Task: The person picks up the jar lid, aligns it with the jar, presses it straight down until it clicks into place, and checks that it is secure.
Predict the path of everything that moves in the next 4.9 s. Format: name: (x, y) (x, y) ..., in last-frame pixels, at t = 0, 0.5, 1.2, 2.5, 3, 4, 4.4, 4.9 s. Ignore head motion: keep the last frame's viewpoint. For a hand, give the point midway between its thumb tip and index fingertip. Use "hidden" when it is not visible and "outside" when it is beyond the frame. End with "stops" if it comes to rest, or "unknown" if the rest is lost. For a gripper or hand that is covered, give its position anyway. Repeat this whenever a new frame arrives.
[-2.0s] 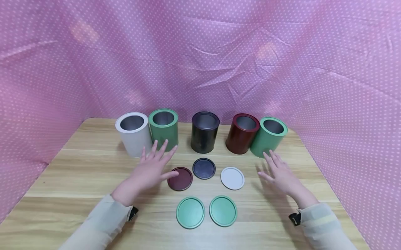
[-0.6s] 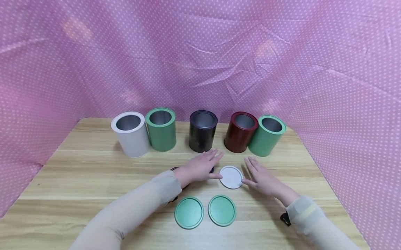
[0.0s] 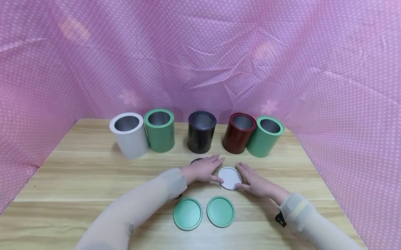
white round lid: (229, 178) (229, 178) (229, 178) (230, 174) (226, 168) (205, 154) (191, 149) (172, 143)
left hand: (221, 169) (221, 172) (220, 174) (222, 173) (217, 165) (195, 152) (181, 149) (162, 144)
right hand: (233, 174) (232, 176) (232, 178) (232, 176) (229, 168) (207, 155) (194, 149) (177, 143)

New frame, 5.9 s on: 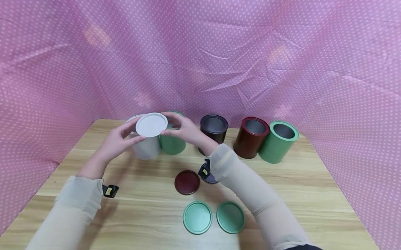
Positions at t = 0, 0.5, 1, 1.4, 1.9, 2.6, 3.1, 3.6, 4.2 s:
white round lid: (152, 124) (146, 119) (141, 118) (139, 117) (140, 119) (141, 122) stops
left hand: (141, 126) (134, 121) (131, 118) (128, 119) (129, 120) (130, 122) stops
right hand: (158, 123) (152, 119) (148, 117) (145, 117) (145, 118) (145, 121) stops

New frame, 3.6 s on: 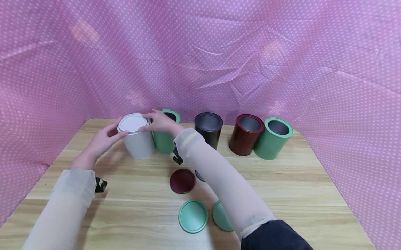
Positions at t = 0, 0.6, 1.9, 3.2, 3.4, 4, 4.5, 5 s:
left hand: (122, 123) (124, 122) (125, 124) (125, 121) (128, 119) (143, 124) (162, 140) (174, 160)

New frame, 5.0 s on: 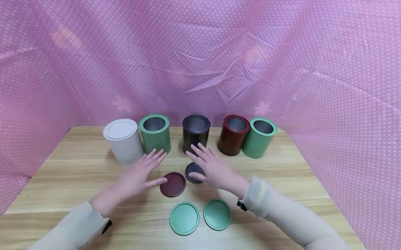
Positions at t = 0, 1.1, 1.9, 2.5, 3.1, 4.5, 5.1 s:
green round lid: (184, 218) (184, 218) (187, 221) (188, 222) (189, 222) (186, 202) (180, 184)
left hand: (164, 166) (175, 207) (178, 217) (179, 218) (180, 218) (177, 199) (170, 184)
right hand: (185, 163) (188, 212) (191, 217) (191, 216) (192, 216) (191, 197) (188, 180)

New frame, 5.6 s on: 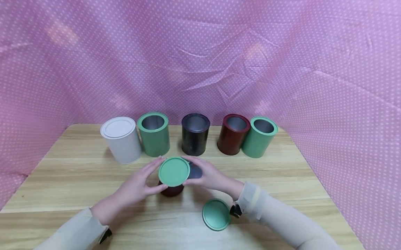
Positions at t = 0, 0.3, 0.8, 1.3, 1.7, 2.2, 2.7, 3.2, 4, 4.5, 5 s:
green round lid: (174, 172) (169, 164) (162, 154) (157, 141) (154, 128) (152, 119) (151, 116) (153, 118) (152, 124) stops
left hand: (164, 172) (160, 165) (153, 155) (146, 142) (142, 130) (141, 121) (140, 116) (144, 119) (143, 124) stops
right hand: (179, 170) (175, 163) (168, 153) (163, 140) (159, 127) (157, 118) (155, 115) (157, 117) (156, 122) stops

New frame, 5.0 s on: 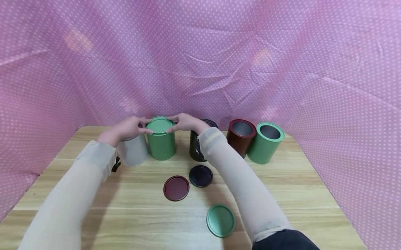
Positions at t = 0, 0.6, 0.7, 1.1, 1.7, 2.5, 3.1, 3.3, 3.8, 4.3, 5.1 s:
left hand: (152, 126) (151, 128) (151, 128) (151, 126) (151, 126) (151, 130) (151, 128) (151, 125) (155, 119) (176, 139) (196, 168)
right hand: (163, 124) (164, 126) (163, 126) (163, 124) (163, 124) (163, 127) (164, 126) (164, 122) (171, 117) (197, 131) (209, 170)

